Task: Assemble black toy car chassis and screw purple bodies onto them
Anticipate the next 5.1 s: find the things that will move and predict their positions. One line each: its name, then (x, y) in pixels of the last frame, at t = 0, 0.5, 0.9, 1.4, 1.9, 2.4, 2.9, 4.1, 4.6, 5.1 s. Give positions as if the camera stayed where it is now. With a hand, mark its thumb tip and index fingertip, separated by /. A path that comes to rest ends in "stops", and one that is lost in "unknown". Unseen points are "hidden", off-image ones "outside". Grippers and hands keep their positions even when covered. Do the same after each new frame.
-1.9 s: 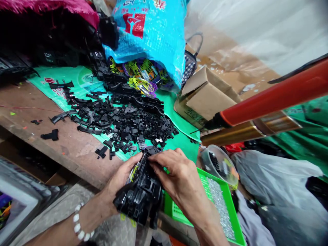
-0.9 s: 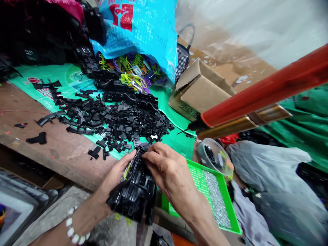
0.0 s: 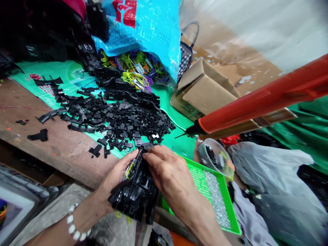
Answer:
black toy car chassis: (136, 187) (136, 187) (137, 186) (135, 186) (134, 183) (133, 181) (135, 177) (139, 168) (132, 169) (133, 167)
small black plastic part: hidden hidden hidden hidden hidden hidden hidden hidden (166, 130) (154, 172)
left hand: (139, 158)/(137, 147) (141, 153)/(140, 151) (141, 152)/(140, 152) (138, 158)/(139, 152) (136, 149)/(141, 142) (133, 148)/(142, 148) (132, 147)/(143, 147) (131, 145)/(139, 141) (126, 145)/(138, 144) (126, 142)/(141, 143)
right hand: (149, 162)/(144, 167) (152, 160)/(145, 165) (151, 159)/(145, 164) (149, 162)/(144, 170) (146, 160)/(138, 162) (145, 163)/(137, 139) (151, 149)/(143, 136) (111, 110)/(107, 111) (147, 130)/(145, 130) unknown

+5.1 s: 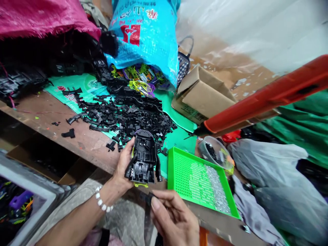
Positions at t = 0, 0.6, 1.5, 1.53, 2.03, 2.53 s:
black toy car chassis: (144, 158) (146, 157) (154, 160) (155, 161) (158, 163) (158, 163)
small black plastic part: (163, 155) (155, 187) (150, 187) (151, 187) (157, 189) (157, 187)
left hand: (137, 138)/(149, 139) (138, 138)/(154, 138) (146, 140)/(152, 142) (147, 141)/(153, 142) (150, 153)/(147, 145) (149, 154)/(147, 144)

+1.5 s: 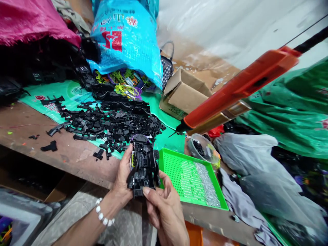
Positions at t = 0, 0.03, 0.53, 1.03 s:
left hand: (134, 145)/(140, 146) (135, 145)/(141, 146) (139, 158)/(135, 150) (138, 159)/(135, 149)
right hand: (146, 184)/(153, 172) (147, 184)/(153, 171) (162, 187)/(165, 173) (166, 200)/(160, 191)

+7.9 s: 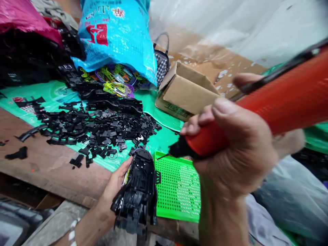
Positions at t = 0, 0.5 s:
orange electric screwdriver: (266, 113) (223, 92)
right hand: (203, 102)/(235, 81) (160, 113)/(180, 98)

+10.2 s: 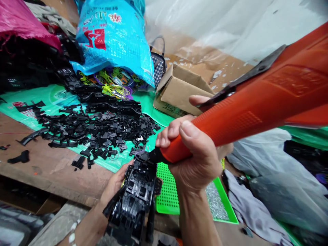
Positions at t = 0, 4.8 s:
orange electric screwdriver: (251, 106) (228, 127)
right hand: (182, 124)/(202, 101) (225, 141)/(242, 130)

